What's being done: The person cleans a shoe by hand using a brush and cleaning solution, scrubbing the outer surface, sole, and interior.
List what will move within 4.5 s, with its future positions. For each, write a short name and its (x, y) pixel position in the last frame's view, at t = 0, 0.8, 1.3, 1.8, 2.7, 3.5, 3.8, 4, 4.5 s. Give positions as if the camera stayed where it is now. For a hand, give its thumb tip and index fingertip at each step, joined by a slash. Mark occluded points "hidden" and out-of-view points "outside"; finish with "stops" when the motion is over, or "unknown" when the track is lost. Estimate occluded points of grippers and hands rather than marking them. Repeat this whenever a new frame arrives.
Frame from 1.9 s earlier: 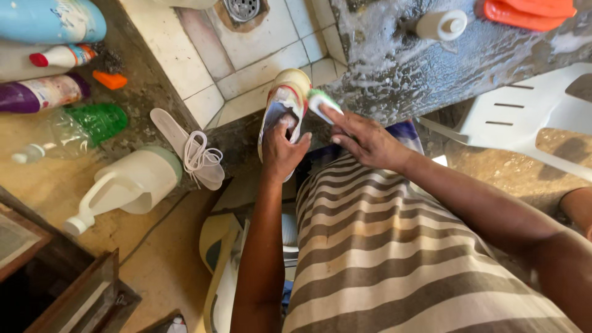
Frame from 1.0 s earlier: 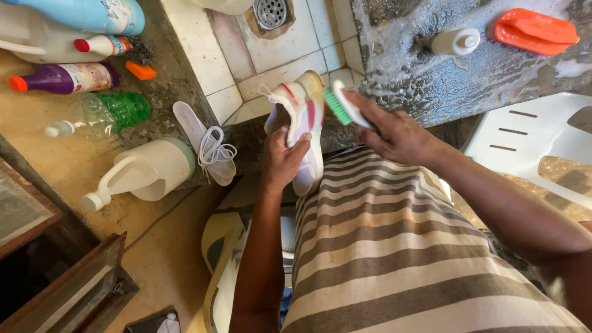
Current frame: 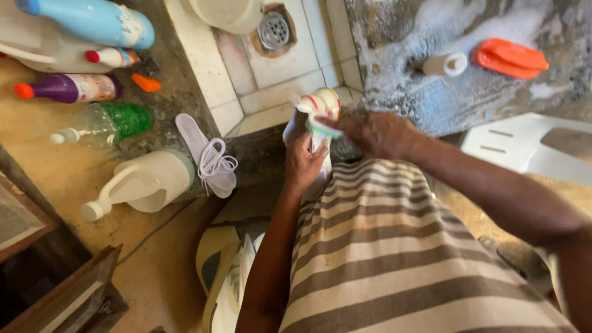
white and lilac sneaker with red stripes: (314, 137) (317, 132) (322, 127) (327, 123) (323, 124) (321, 132) (320, 130) (312, 130) (286, 129)
white scrub brush with green bristles: (327, 128) (325, 126) (333, 117) (324, 130) (310, 134) (332, 122) (323, 139) (319, 121) hidden
left hand: (325, 147)/(319, 138) (321, 142)/(319, 135) (325, 141)/(324, 139) (327, 141)/(326, 139) (319, 141)/(317, 138) (316, 142)/(318, 136) (313, 142)/(312, 140) (306, 139)/(306, 134) (281, 131)/(283, 128)
right hand: (354, 146)/(319, 124) (345, 145)/(317, 122) (352, 137)/(331, 114) (349, 147)/(321, 125) (332, 156)/(306, 121) (351, 142)/(322, 125) (342, 144)/(317, 121) (334, 141)/(311, 120) unknown

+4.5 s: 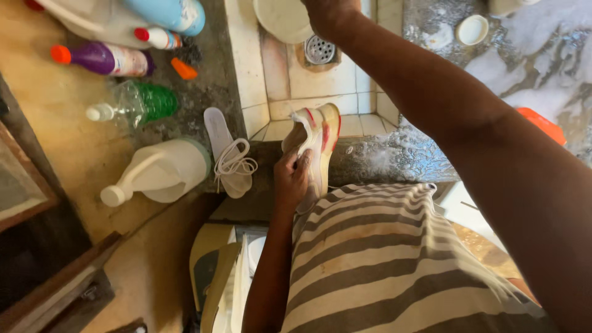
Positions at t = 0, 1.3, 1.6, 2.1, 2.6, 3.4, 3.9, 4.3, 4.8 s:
white and lilac sneaker with red stripes: (313, 150) (320, 132) (319, 131) (320, 137) (326, 139) (329, 153) (336, 156) (341, 159) (339, 154)
white scrub brush with green bristles: hidden (339, 141) (338, 126) (339, 120) (335, 163) (325, 141) (358, 147) (368, 156) (341, 148)
left hand: (309, 152)/(309, 147) (316, 145)/(315, 131) (314, 144)/(314, 131) (316, 146)/(316, 134) (321, 150)/(321, 141) (327, 159)/(325, 151) (337, 158)/(333, 153) (341, 160)/(338, 154) (339, 159)/(333, 154)

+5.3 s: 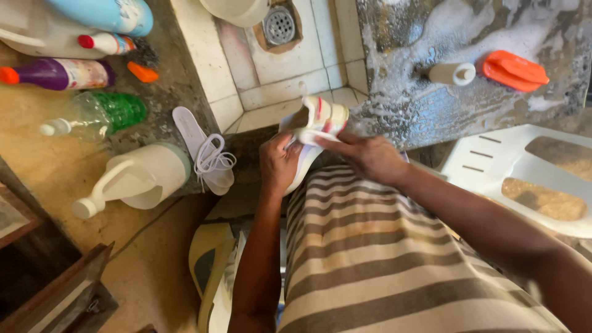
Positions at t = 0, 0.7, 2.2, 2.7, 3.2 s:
white and lilac sneaker with red stripes: (309, 139) (285, 146) (281, 139) (284, 138) (286, 147)
white scrub brush with green bristles: (319, 139) (309, 118) (299, 113) outside (305, 113)
left hand: (303, 142)/(300, 135) (313, 154)/(301, 144) (332, 149)/(322, 137) (320, 140)/(308, 139) (323, 133)/(316, 131)
right hand: (345, 158)/(322, 140) (320, 124)/(323, 120) (316, 128)/(292, 105) outside (323, 118)/(307, 108)

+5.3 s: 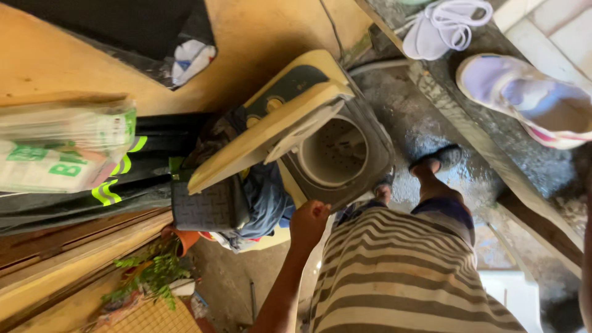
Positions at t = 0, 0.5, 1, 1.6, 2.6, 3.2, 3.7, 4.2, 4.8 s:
white and lilac sneaker with red stripes: (527, 98) (527, 98) (527, 98) (527, 98) (527, 98) (527, 98) (505, 102) (491, 105) (491, 111)
white scrub brush with green bristles: hidden outside outside outside outside outside outside outside (574, 182)
left hand: (329, 206)/(323, 211) (357, 212)/(348, 209) outside outside outside outside (528, 119)/(524, 116) (550, 139)/(549, 127) (516, 164)/(521, 149)

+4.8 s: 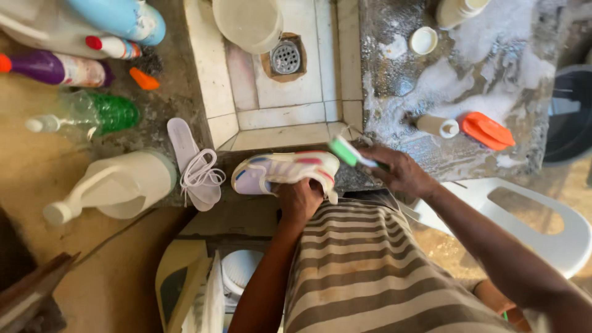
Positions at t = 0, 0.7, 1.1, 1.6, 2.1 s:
white and lilac sneaker with red stripes: (285, 172) (273, 169) (265, 170) (259, 173) (267, 173)
white scrub brush with green bristles: (351, 154) (311, 160) (308, 160) (309, 161) (357, 177)
left hand: (326, 180)/(317, 171) (330, 184)/(316, 175) (319, 183)/(307, 173) (313, 183)/(302, 173) (313, 185)/(302, 177)
right hand: (367, 167)/(356, 146) (336, 180)/(321, 161) (332, 182)/(319, 160) (338, 185)/(323, 166) (370, 199)/(368, 174)

